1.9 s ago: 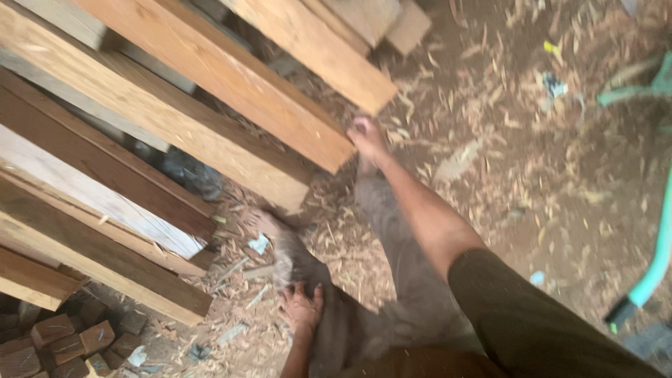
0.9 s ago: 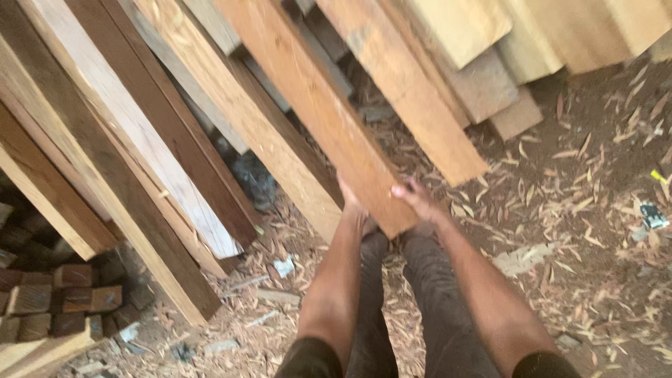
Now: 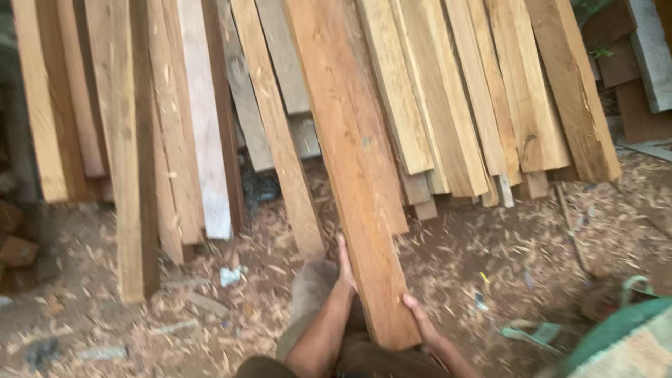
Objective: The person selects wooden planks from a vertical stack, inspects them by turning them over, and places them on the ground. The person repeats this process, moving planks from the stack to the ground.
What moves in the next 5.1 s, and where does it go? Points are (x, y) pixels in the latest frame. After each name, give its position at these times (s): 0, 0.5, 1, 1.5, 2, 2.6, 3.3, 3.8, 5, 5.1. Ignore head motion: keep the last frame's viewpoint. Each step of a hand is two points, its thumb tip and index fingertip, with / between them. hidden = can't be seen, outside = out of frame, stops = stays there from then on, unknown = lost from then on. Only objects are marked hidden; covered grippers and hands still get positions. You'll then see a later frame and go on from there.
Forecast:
orange-brown wooden plank: (344, 158) (344, 188) (361, 205) (360, 239) (352, 194) (355, 186) (338, 190) (325, 197) (332, 213) (332, 213)
left hand: (339, 236)/(374, 234) (335, 232)/(360, 234) (358, 248)/(344, 253) (343, 268)/(339, 254) (358, 276)/(339, 254) (371, 280)/(343, 258) (333, 273)/(370, 261) (317, 278)/(354, 266) stops
right hand: (406, 293)/(386, 297) (383, 283)/(352, 296) (372, 295)/(347, 311) (373, 294)/(347, 305) (376, 288)/(352, 298) (378, 285)/(356, 297) (393, 285)/(371, 287) (376, 294)/(361, 288) stops

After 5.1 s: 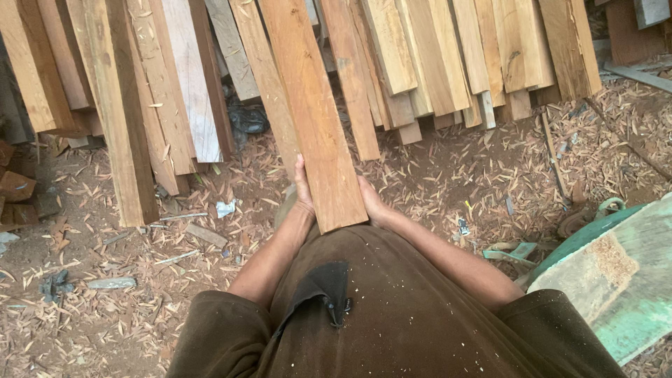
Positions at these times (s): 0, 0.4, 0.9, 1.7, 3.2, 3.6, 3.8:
orange-brown wooden plank: (312, 110) (314, 113) (337, 128) (352, 129) (332, 106) (316, 69) (313, 60)
left hand: (298, 156)/(334, 152) (300, 154)/(336, 151) (339, 146)/(337, 149) (360, 150)/(334, 146) (354, 164)/(323, 155) (344, 149)/(319, 146) (336, 129)/(312, 122)
right hand: (355, 176)/(338, 181) (357, 175)/(339, 179) (373, 180)/(350, 188) (365, 179)/(345, 191) (380, 182)/(359, 194) (364, 166)/(347, 176) (351, 128)/(344, 135)

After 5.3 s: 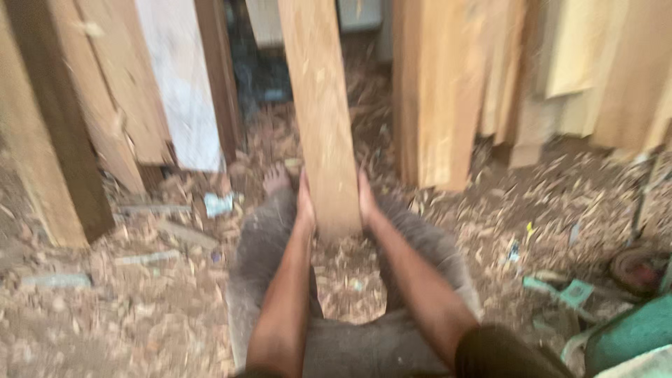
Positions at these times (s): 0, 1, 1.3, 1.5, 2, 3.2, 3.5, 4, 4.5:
tan wooden plank: (322, 110) (285, 186) (228, 153) (216, 142) (237, 104) (450, 189) (487, 273) (466, 317) (465, 349)
left hand: (301, 174)/(328, 170) outside/(332, 362) outside/(261, 374) outside/(252, 361) outside/(248, 342) outside outside outside outside
right hand: (359, 178)/(336, 181) (382, 341)/(322, 338) (324, 331)/(267, 341) (308, 326)/(250, 341) (320, 308)/(266, 319) (417, 308)/(372, 314) outside outside outside

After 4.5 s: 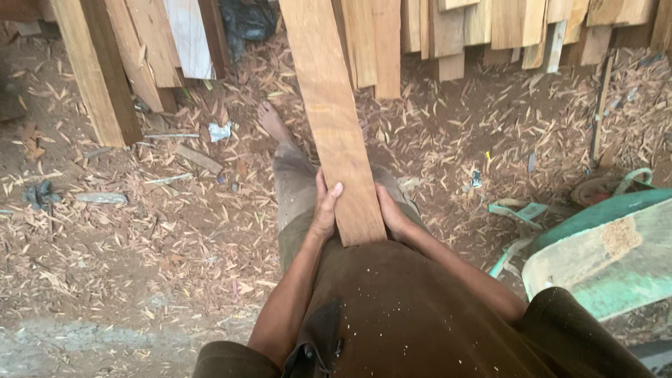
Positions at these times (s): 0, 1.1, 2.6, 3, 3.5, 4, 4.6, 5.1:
tan wooden plank: (333, 118) (302, 60) (288, 61) (283, 40) (257, 24) outside outside outside
left hand: (340, 184)/(329, 162) (329, 181)/(333, 168) (308, 187)/(331, 177) (296, 165)/(304, 163) (290, 180)/(233, 147) (255, 53)/(173, 1) (221, 212)/(209, 210) (317, 151)/(308, 141)
right hand: (377, 182)/(355, 185) (353, 169)/(332, 185) (344, 177)/(318, 189) (330, 172)/(306, 182) (296, 169)/(273, 175) (277, 63)/(251, 92) (369, 218)/(369, 226) (451, 198)/(442, 203)

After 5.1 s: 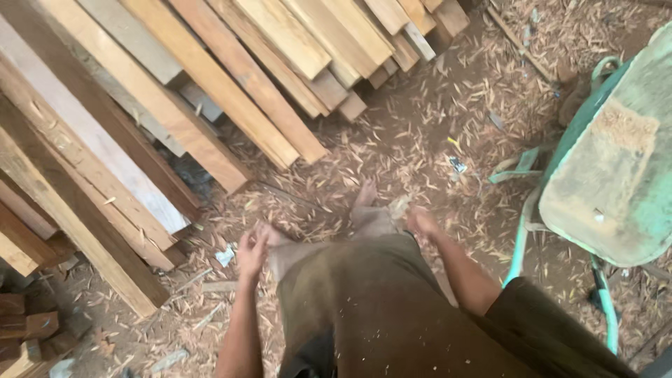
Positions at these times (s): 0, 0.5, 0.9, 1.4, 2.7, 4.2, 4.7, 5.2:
pale yellow wooden plank: (284, 37) (284, 37) (284, 37) (284, 37) (285, 42) outside (285, 27) outside
left hand: (266, 236)/(259, 232) (326, 177)/(305, 169) (324, 73)/(297, 79) (322, 44)/(279, 50) (303, 48)/(290, 63) (302, 83)/(301, 93) (400, 135)/(374, 144) (459, 88)/(428, 89)
right hand: (405, 204)/(403, 212) (413, 145)/(412, 144) (402, 151)/(413, 125) (416, 143)/(422, 121) (346, 90)/(345, 100) (337, 90)/(334, 106) (385, 118)/(370, 150) (430, 74)/(409, 99)

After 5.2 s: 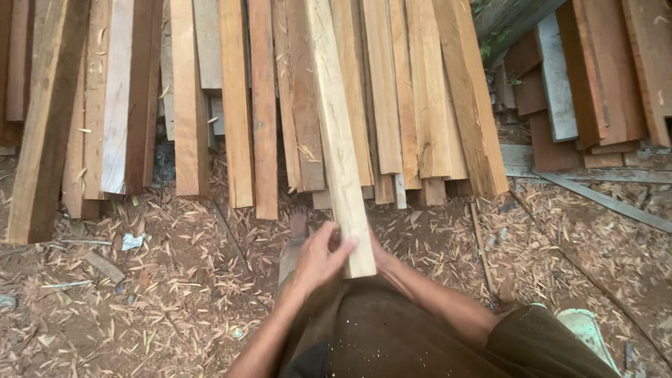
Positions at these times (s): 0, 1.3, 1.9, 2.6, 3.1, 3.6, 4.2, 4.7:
pale yellow wooden plank: (338, 136) (342, 161) (351, 176) (344, 169) (342, 172) (354, 173) (364, 169) (364, 167)
left hand: (352, 243)/(338, 228) (353, 202)/(346, 206) (362, 202)/(350, 202) (353, 193)/(351, 196) (355, 191)/(352, 190) (362, 192)/(360, 194) (372, 195)/(366, 196) (378, 196)/(374, 196)
right hand: (355, 219)/(334, 225) (347, 253)/(333, 261) (349, 256)/(335, 259) (341, 248)/(323, 249) (335, 255)/(316, 252) (344, 262)/(326, 250) (364, 260)/(341, 246) (359, 254)/(341, 244)

